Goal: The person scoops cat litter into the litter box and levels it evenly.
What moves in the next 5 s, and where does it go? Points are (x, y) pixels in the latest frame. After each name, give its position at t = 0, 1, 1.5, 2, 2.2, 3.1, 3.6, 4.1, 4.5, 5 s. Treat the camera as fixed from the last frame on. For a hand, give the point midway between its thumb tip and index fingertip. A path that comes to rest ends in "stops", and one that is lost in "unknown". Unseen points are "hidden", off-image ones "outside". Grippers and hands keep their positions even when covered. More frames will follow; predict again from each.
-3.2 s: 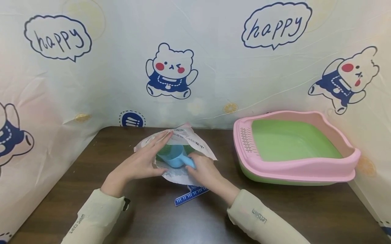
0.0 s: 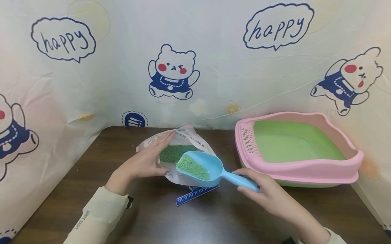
light blue plastic scoop: (211, 171) (234, 165) (255, 156) (278, 150) (289, 147) (302, 141) (301, 140) (298, 142) stops
right hand: (229, 183) (256, 179) (277, 174) (299, 168) (310, 166) (320, 155) (317, 149) (314, 148) stops

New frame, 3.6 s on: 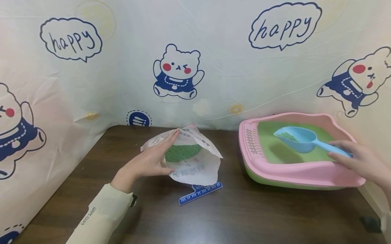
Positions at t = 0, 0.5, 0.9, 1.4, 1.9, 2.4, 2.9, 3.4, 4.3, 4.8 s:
light blue plastic scoop: (307, 141) (304, 143) (303, 144) (306, 144) (316, 142) (316, 142) (302, 139) (285, 142) (255, 154) (240, 162)
right hand: (323, 151) (320, 149) (316, 147) (318, 147) (331, 146) (332, 147) (321, 150) (302, 154) (277, 169) (264, 177)

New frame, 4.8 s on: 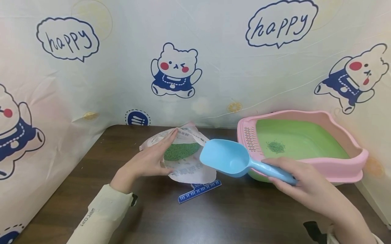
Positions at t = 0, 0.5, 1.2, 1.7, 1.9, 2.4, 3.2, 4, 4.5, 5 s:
light blue plastic scoop: (238, 160) (219, 166) (204, 164) (200, 160) (199, 160) (196, 159) (191, 157) (186, 157) stops
right hand: (261, 174) (238, 174) (217, 171) (210, 166) (207, 165) (202, 166) (194, 164) (189, 162) stops

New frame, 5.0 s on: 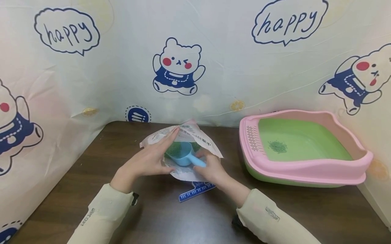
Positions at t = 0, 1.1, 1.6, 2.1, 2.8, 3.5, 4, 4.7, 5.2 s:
light blue plastic scoop: (185, 156) (192, 160) (196, 159) (203, 161) (207, 165) (217, 168) (225, 169) (236, 165) (249, 160)
right hand: (189, 163) (204, 171) (211, 173) (217, 175) (222, 179) (234, 183) (244, 182) (257, 179) (269, 176)

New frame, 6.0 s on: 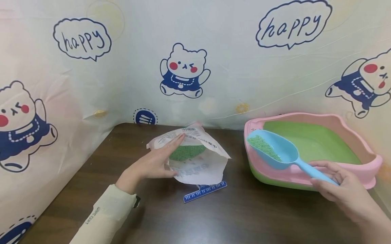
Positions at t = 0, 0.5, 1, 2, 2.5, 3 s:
light blue plastic scoop: (285, 153) (305, 145) (313, 143) hidden hidden (320, 146)
right hand: (305, 175) (325, 168) (332, 164) unknown

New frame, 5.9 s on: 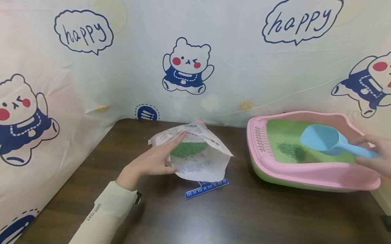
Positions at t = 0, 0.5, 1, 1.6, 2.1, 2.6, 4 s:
light blue plastic scoop: (334, 142) (317, 136) (289, 143) (260, 156) (235, 165) (223, 165) (200, 156)
right hand: (349, 152) (333, 153) (307, 161) (281, 174) (253, 178) (236, 177) (204, 165)

